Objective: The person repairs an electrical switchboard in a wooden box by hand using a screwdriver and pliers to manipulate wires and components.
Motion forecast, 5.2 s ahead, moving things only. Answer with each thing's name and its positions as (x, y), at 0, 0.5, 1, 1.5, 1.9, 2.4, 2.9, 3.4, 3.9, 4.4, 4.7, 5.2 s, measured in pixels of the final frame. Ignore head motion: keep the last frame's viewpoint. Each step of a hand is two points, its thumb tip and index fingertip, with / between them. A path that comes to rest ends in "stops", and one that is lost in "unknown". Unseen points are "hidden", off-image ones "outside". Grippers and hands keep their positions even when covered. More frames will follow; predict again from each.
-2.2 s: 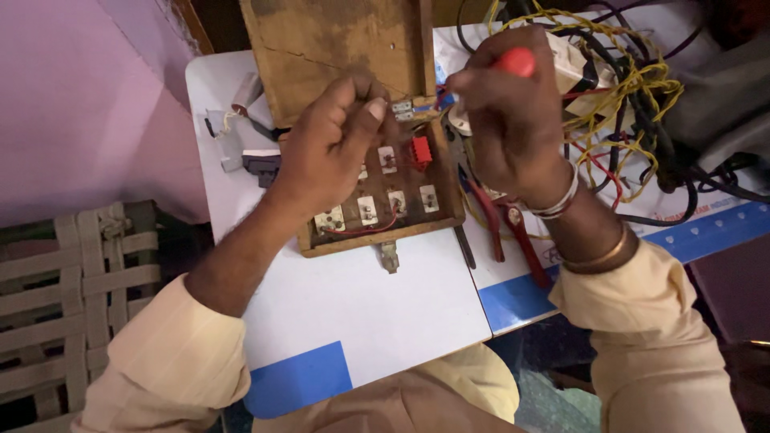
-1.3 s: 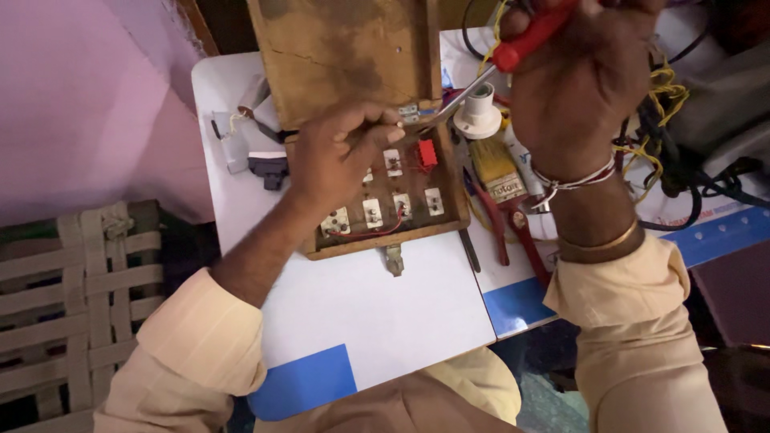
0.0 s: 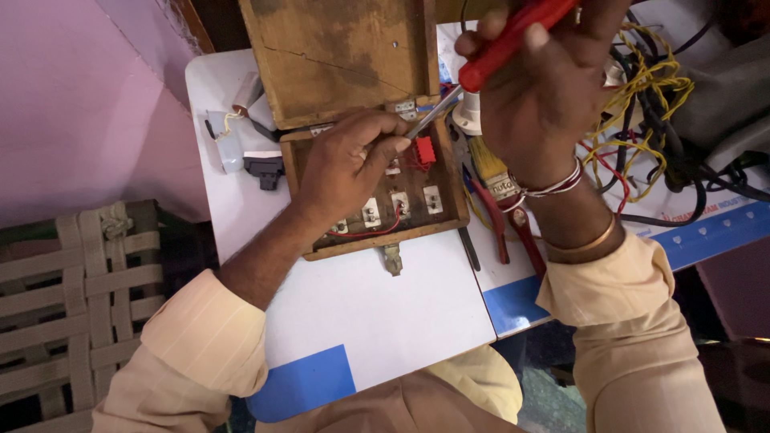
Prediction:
red-handled screwdriver: (478, 72) (472, 53) (459, 66) (453, 62) (445, 65) (428, 73) (422, 74) (425, 78) (422, 82) (417, 91) (413, 97) (411, 106)
left hand: (403, 143)/(403, 131) (389, 124)/(381, 113) (392, 132)/(387, 119) (403, 140)/(399, 115) (398, 146)/(408, 109) (394, 152)/(401, 121) (394, 156)/(395, 129) (395, 157)/(397, 130) (392, 155)/(394, 132) (388, 156)/(396, 128) stops
right hand: (535, 29)/outside (472, 72)/outside (451, 84)/outside (442, 79)/outside (433, 93)/outside (415, 99)/(467, 12) (413, 102)/(456, 16) (410, 104)/(453, 18) (408, 110)/(451, 22) (408, 117)/(440, 30) (412, 124)/(428, 47) (409, 130)/(416, 61)

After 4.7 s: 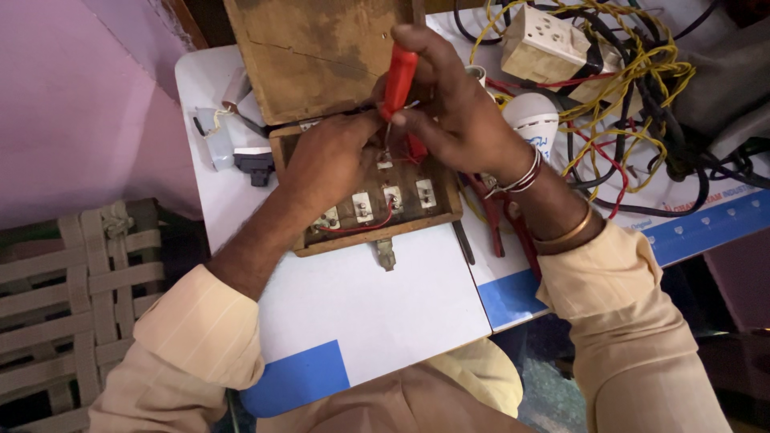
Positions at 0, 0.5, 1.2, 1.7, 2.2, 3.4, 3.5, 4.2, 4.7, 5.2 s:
left hand: (374, 152)/(382, 125) (371, 152)/(381, 128) (372, 152)/(382, 120) (368, 156)/(383, 115) (368, 139)/(379, 116) (365, 153)/(385, 98) (366, 153)/(386, 97) (368, 157)/(382, 95) stops
right hand: (397, 119)/(407, 39) (394, 125)/(396, 54) (392, 117)/(416, 42) (394, 123)/(416, 50) (398, 120)/(417, 42) (423, 91)/(420, 36) (412, 93)/(417, 30) (398, 108)/(419, 48) (400, 112)/(410, 51) (402, 109)/(410, 39)

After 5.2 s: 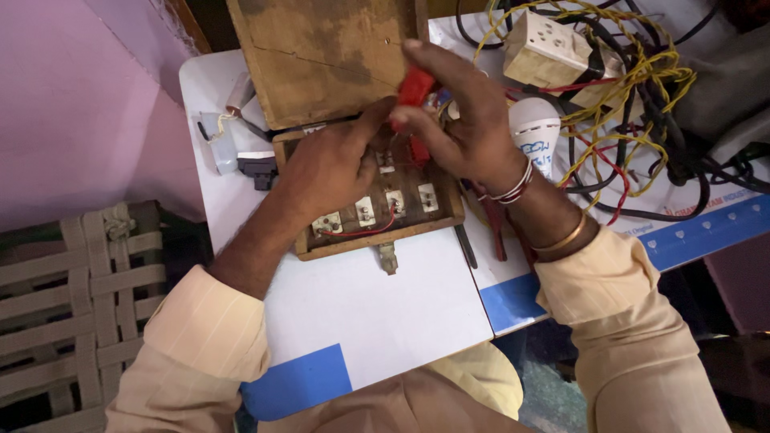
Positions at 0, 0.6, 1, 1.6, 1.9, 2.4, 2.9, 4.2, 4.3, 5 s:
red-handled screwdriver: (410, 100) (411, 100) (411, 98) (419, 103) (414, 101) (430, 90) (442, 82) (428, 87) (426, 88) (415, 95)
left hand: (369, 158)/(388, 94) (368, 151)/(383, 91) (369, 135)/(378, 80) (378, 136)/(375, 85) (378, 147)/(380, 99) (375, 150)/(392, 114) (379, 135)/(396, 117) (369, 148)/(383, 125) (377, 149)/(389, 127) (382, 155)/(388, 141)
right hand: (405, 113)/(414, 45) (404, 115)/(410, 46) (402, 122)/(416, 44) (400, 117)/(421, 44) (404, 110)/(416, 50) (436, 78)/(458, 26) (451, 65)/(480, 13) (433, 83)/(450, 25) (431, 86)/(449, 26) (415, 99)/(425, 42)

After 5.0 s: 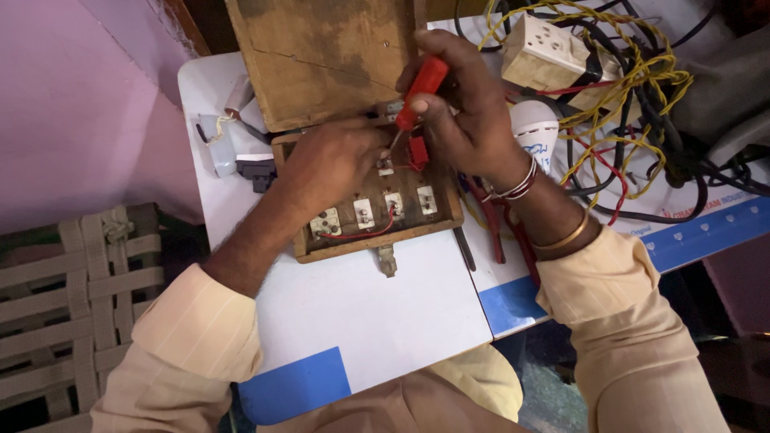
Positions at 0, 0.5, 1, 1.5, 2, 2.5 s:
left hand: (381, 157)/(387, 143) (381, 158)/(390, 137) (375, 161)/(374, 152) (379, 163)/(386, 149) (373, 168)/(366, 161) (374, 167)/(373, 157)
right hand: (416, 101)/(426, 44) (411, 113)/(416, 47) (410, 108)/(414, 49) (388, 129)/(409, 54) (407, 118)/(410, 51) (417, 105)/(434, 32)

